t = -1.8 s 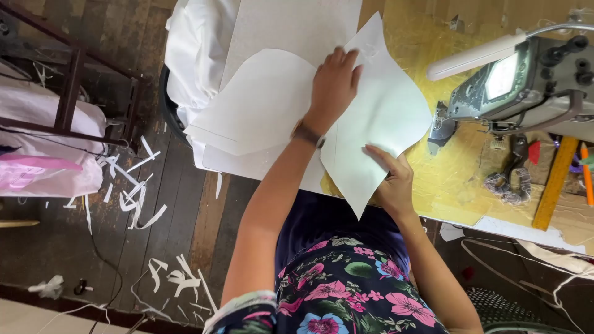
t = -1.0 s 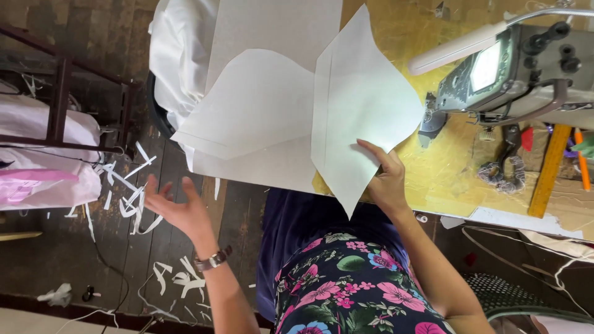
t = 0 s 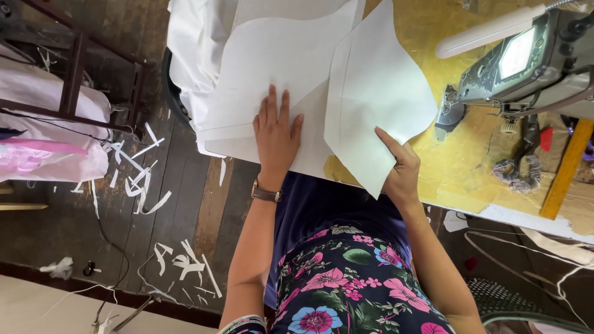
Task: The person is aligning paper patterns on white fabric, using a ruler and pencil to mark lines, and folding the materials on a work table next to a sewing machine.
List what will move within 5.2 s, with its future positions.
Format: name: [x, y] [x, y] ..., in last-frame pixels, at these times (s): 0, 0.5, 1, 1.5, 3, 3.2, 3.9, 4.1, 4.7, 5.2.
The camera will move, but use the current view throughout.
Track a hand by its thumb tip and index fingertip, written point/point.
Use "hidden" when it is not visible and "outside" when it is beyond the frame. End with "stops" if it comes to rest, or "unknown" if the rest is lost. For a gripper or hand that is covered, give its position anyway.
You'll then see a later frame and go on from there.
white sleeve-shaped pattern piece: [376, 97] [380, 96] [379, 94] [380, 92] [352, 140] [350, 142] [344, 107] [350, 111] stops
white sleeve-shaped pattern piece: [274, 74] [277, 67] [258, 30] [275, 63] [280, 75] [280, 75] [280, 75] [280, 75] [281, 67] [267, 60]
left hand: [301, 114]/[287, 92] [279, 80]/[280, 84] outside/[228, 18] [228, 48]/[227, 46] [301, 146]/[309, 152] [308, 157]/[306, 153] [361, 150]/[371, 140] [377, 169]/[374, 144] [280, 137]/[275, 117] [270, 119]/[270, 117]
right hand: [376, 151]/[380, 132] [378, 151]/[381, 132] [380, 148]/[382, 130] [377, 148]/[381, 128] [384, 152]/[380, 138] [397, 149]/[393, 138] [398, 148]/[393, 142] [398, 147]/[392, 142] [368, 160]/[365, 143] [373, 156]/[372, 141]

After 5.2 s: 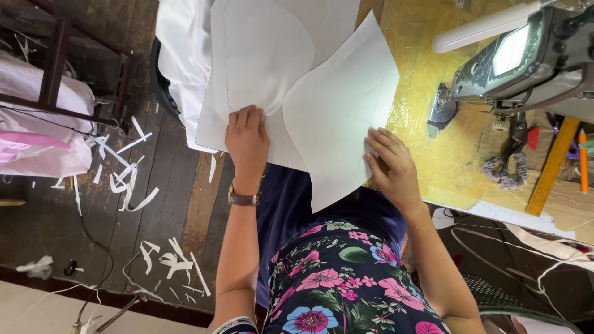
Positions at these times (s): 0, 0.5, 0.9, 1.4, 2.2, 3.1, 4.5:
white sleeve-shaped pattern piece: [342, 111] [348, 109] [347, 113] [340, 111] [334, 53] [306, 35] [314, 45]
white sleeve-shaped pattern piece: [260, 54] [279, 72] [282, 104] [252, 118] [245, 117] [281, 121] [276, 117]
left hand: [262, 115]/[262, 112] [304, 136]/[312, 128] [238, 155]/[247, 148] [219, 126]/[236, 112] [240, 128]/[234, 109] [278, 128]/[262, 111] [291, 125]/[277, 103]
right hand: [365, 153]/[364, 138] [364, 153]/[363, 137] [365, 154]/[363, 139] [373, 142]/[361, 130] [354, 99]/[341, 79] [341, 89]/[331, 75] [363, 102]/[357, 92]

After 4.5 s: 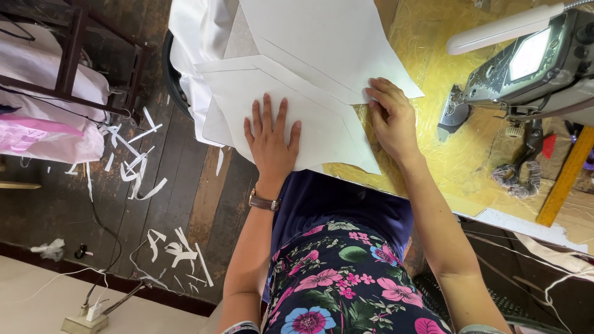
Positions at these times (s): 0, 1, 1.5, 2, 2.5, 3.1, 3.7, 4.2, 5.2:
white sleeve-shaped pattern piece: [325, 42] [328, 42] [368, 21] [371, 30] [365, 29] [349, 32] [358, 81] [358, 88] [368, 121]
white sleeve-shaped pattern piece: [283, 113] [284, 113] [283, 111] [284, 113] [289, 114] [265, 90] [265, 66] stops
left hand: [298, 122]/[285, 100] [298, 122]/[286, 99] [298, 122]/[286, 100] [298, 122]/[285, 99] [299, 122]/[288, 98] [271, 94]/[268, 79] [324, 100]/[320, 83] [335, 99]/[335, 94] [346, 159]/[353, 143]
right hand: [372, 102]/[366, 91] [367, 101]/[367, 88] [410, 70]/[399, 75] [410, 66]/[397, 76] [368, 91]/[380, 80] [360, 99]/[363, 73] [351, 156]/[349, 140] [349, 165]/[345, 153] [383, 170]/[372, 157]

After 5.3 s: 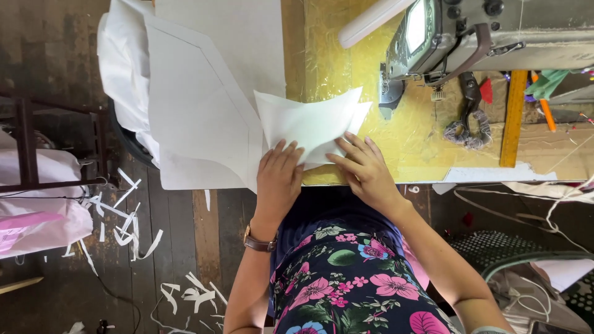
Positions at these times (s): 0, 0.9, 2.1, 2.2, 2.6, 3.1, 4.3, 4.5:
white sleeve-shaped pattern piece: [309, 125] [308, 130] [299, 149] [300, 118] [305, 118] [306, 134] [279, 110] [273, 114]
white sleeve-shaped pattern piece: [200, 100] [200, 100] [200, 100] [200, 100] [200, 100] [200, 100] [190, 108] [185, 98]
yellow ruler: [513, 120] [513, 120] [513, 120] [513, 120] [515, 112] [516, 132] [330, 135] [319, 132]
left hand: [301, 164]/[305, 149] [292, 164]/[297, 147] [282, 119]/[263, 109] [327, 124]/[317, 109] [334, 161]/[333, 138] [302, 197]/[332, 166] [245, 131]/[226, 112] [226, 141]/[221, 119]
right hand: [340, 167]/[327, 157] [342, 165]/[332, 155] [352, 179]/[346, 176] [363, 171]/[356, 167] [507, 142]/[539, 122] [511, 161]/[522, 154] [365, 186]/[360, 167] [346, 197]/[343, 170]

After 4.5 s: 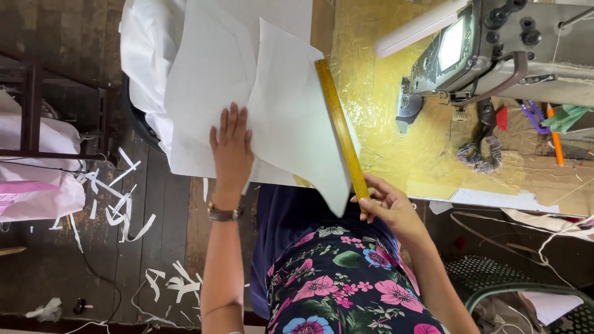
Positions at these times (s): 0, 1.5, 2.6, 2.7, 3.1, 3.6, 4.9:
white sleeve-shaped pattern piece: [297, 111] [285, 115] [270, 110] [270, 110] [269, 113] stops
white sleeve-shaped pattern piece: [212, 83] [204, 94] stops
yellow ruler: [343, 135] [307, 127] [295, 126] stops
orange pencil: [555, 139] [566, 145] [368, 149] [363, 147] [339, 86] [327, 79] [341, 143]
left hand: [248, 131]/[246, 109] [305, 136]/[302, 109] [300, 135]/[294, 110] stops
right hand: [361, 201]/[360, 175] [561, 159]/[580, 139] [370, 170]/[369, 162] [368, 169]/[369, 162] [349, 103]/[348, 93] [344, 82]/[332, 74] [351, 144]/[343, 139]

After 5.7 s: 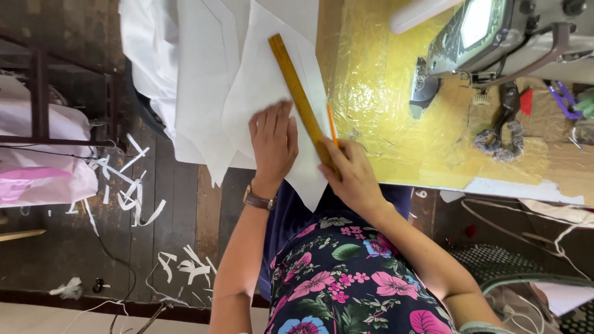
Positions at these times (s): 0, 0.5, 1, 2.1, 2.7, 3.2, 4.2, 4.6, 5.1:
white sleeve-shaped pattern piece: [276, 97] [292, 116] [271, 102] [246, 108] [264, 107] [256, 101] [339, 137] [339, 118] [336, 94]
white sleeve-shaped pattern piece: [204, 79] [204, 79] [204, 79] [204, 79] [204, 79] [204, 79] [204, 79] [236, 80] [236, 77]
yellow ruler: [303, 107] [376, 167] [548, 165] [524, 123] stops
orange pencil: [332, 127] [427, 178] [565, 212] [537, 118] stops
left hand: [293, 118]/[293, 100] [329, 179]/[322, 149] [236, 138]/[258, 126] [185, 126]/[196, 111] [199, 126]/[208, 120] [199, 139]/[211, 132] [336, 222]/[346, 186] [295, 146]/[286, 120] [295, 132]/[281, 110]
right hand: [321, 165]/[323, 139] [425, 210]/[416, 194] [542, 221]/[562, 214] [471, 164]/[472, 156] [393, 150]/[389, 150] [394, 151]/[390, 151] [370, 167]/[373, 134] [366, 145]/[376, 115] [330, 178]/[332, 148]

